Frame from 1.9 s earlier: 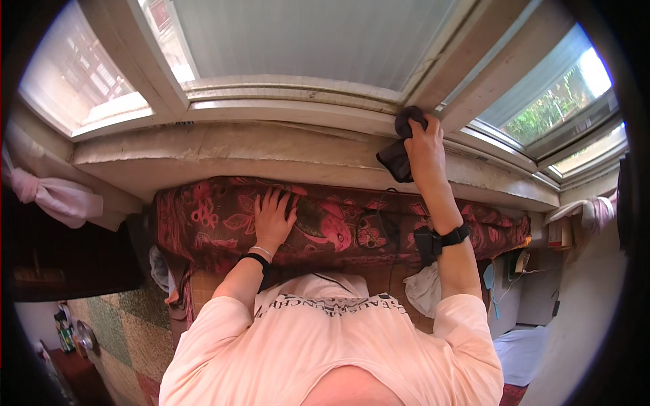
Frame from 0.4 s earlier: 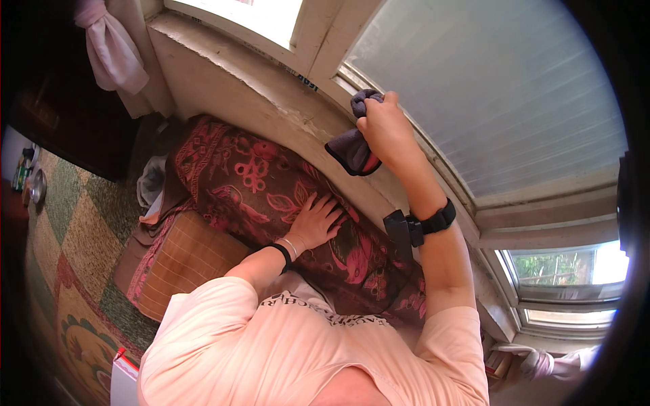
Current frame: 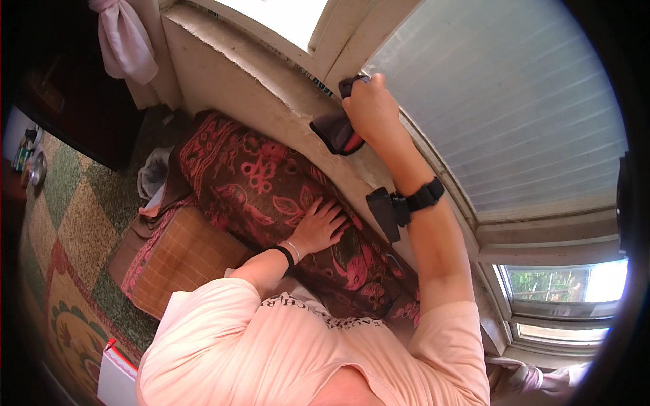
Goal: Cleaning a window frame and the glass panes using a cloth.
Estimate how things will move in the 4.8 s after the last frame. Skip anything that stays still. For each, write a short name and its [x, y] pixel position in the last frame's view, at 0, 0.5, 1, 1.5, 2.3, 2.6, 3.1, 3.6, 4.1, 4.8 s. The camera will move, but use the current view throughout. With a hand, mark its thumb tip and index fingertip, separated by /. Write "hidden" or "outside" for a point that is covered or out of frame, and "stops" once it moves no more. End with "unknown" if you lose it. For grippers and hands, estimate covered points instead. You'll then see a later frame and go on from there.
gray and pink cleaning cloth: [340, 122] [372, 149] [414, 197] [451, 262] [436, 284] [464, 295] [452, 295] [450, 291] [487, 315] [453, 311]
left hand: [340, 233]/[344, 217] [337, 230]/[340, 215] [334, 227]/[339, 211] [334, 227]/[339, 210] [412, 264]/[422, 240] [424, 291]/[444, 271] [437, 236]/[437, 231] [475, 241]/[469, 247] [425, 358]/[438, 354] [442, 278]/[440, 280]
right hand: [350, 102]/[357, 98] [385, 150]/[386, 129] [425, 188]/[427, 172] [462, 256]/[465, 238] [475, 298]/[474, 286] [500, 292]/[489, 278] [500, 309]/[496, 293] [504, 306]/[496, 294] [521, 306]/[523, 281] [498, 309]/[501, 284]

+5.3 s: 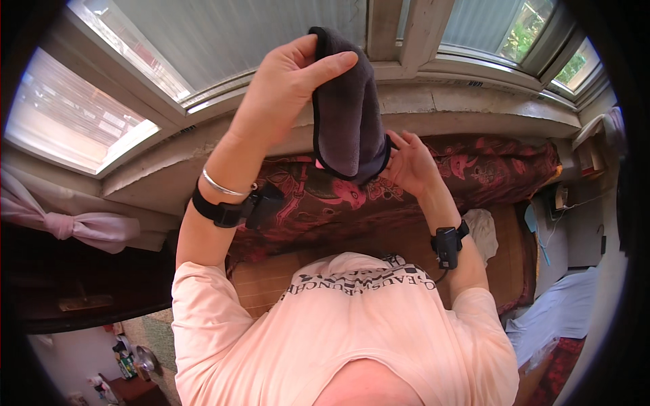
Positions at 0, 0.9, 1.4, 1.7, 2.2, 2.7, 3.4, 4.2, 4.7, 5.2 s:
gray and pink cleaning cloth: [347, 110] [352, 76] [356, 56] [342, 35] [321, 68] [301, 67] [481, 26] hidden hidden hidden
left hand: [345, 57]/[349, 53] [254, 63]/[254, 43] [256, 43]/[249, 31] [206, 26]/[203, 20] outside [304, 14]/outside [276, 82]/[259, 60] [256, 172]/[235, 166] [269, 177]/[248, 171] [270, 175]/[248, 170]
right hand: [399, 132]/[379, 128] [444, 72]/[439, 49] [465, 62]/[455, 48] [473, 45]/[465, 36] outside [370, 15]/outside [513, 43]/[497, 10] unknown

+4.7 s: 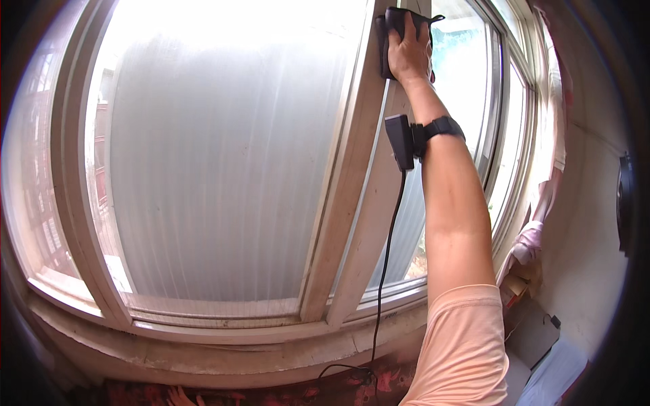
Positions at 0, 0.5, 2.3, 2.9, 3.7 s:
gray and pink cleaning cloth: [404, 39] [404, 64] [397, 84] [380, 161] [399, 78]
right hand: [389, 30]/[410, 13] [388, 50]/[421, 45] [385, 71]/[418, 57] [369, 157]/[399, 131] [388, 60]/[419, 47]

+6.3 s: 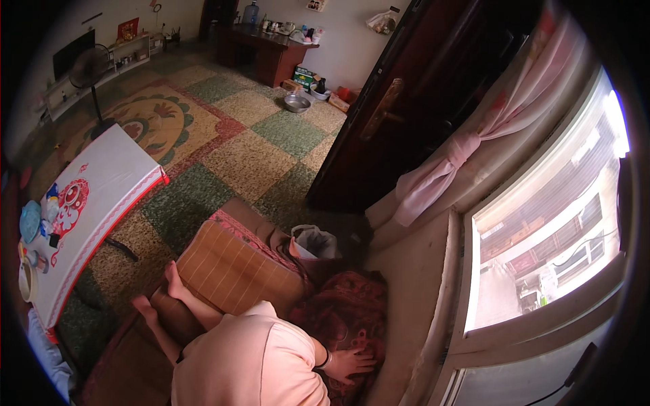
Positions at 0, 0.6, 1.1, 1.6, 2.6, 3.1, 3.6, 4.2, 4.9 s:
gray and pink cleaning cloth: hidden hidden [598, 320] [575, 333] hidden [568, 338] [539, 345] [500, 349] [486, 386]

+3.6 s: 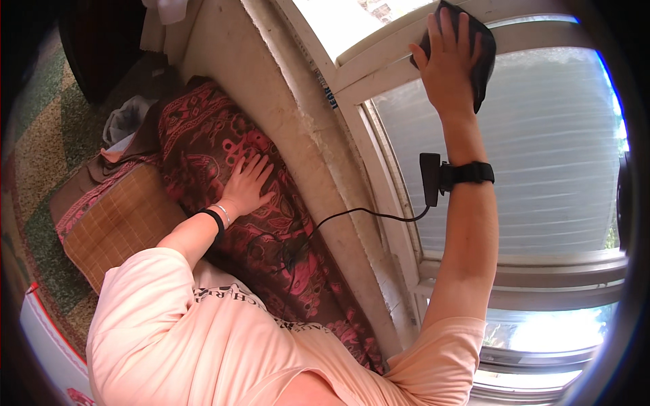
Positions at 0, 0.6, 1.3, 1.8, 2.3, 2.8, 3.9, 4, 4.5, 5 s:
gray and pink cleaning cloth: [459, 53] [398, 63] [413, 110] [492, 103] [588, 89] hidden hidden hidden [615, 167] [599, 245]
right hand: [412, 42]/[429, 14] [357, 65]/[362, 50] [385, 119]/[387, 87] [472, 102]/[482, 74] unknown

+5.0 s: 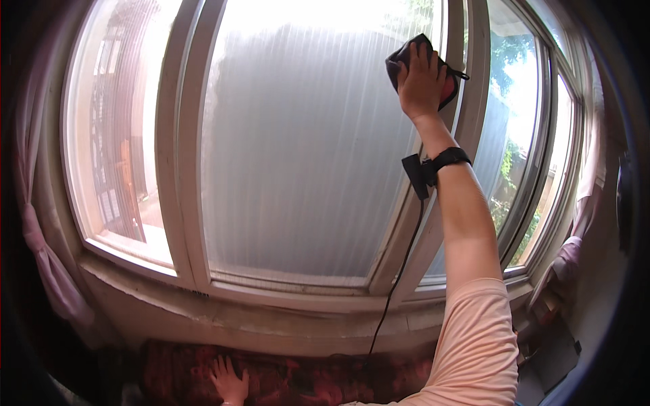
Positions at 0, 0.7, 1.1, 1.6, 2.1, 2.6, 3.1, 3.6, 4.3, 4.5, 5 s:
gray and pink cleaning cloth: [421, 73] [418, 149] [422, 164] [414, 199] [391, 247] [381, 269] [409, 226] [443, 191] [464, 143] [460, 161] [453, 190]
right hand: [398, 65]/[413, 45] [401, 150]/[413, 120] [395, 153]/[408, 121] [397, 205]/[407, 171] [371, 255]/[381, 231] [366, 282]/[363, 260] [392, 236]/[391, 213] [426, 190]/[448, 166] [452, 138]/[475, 118] [451, 159]/[474, 138] [446, 193]/[471, 170]

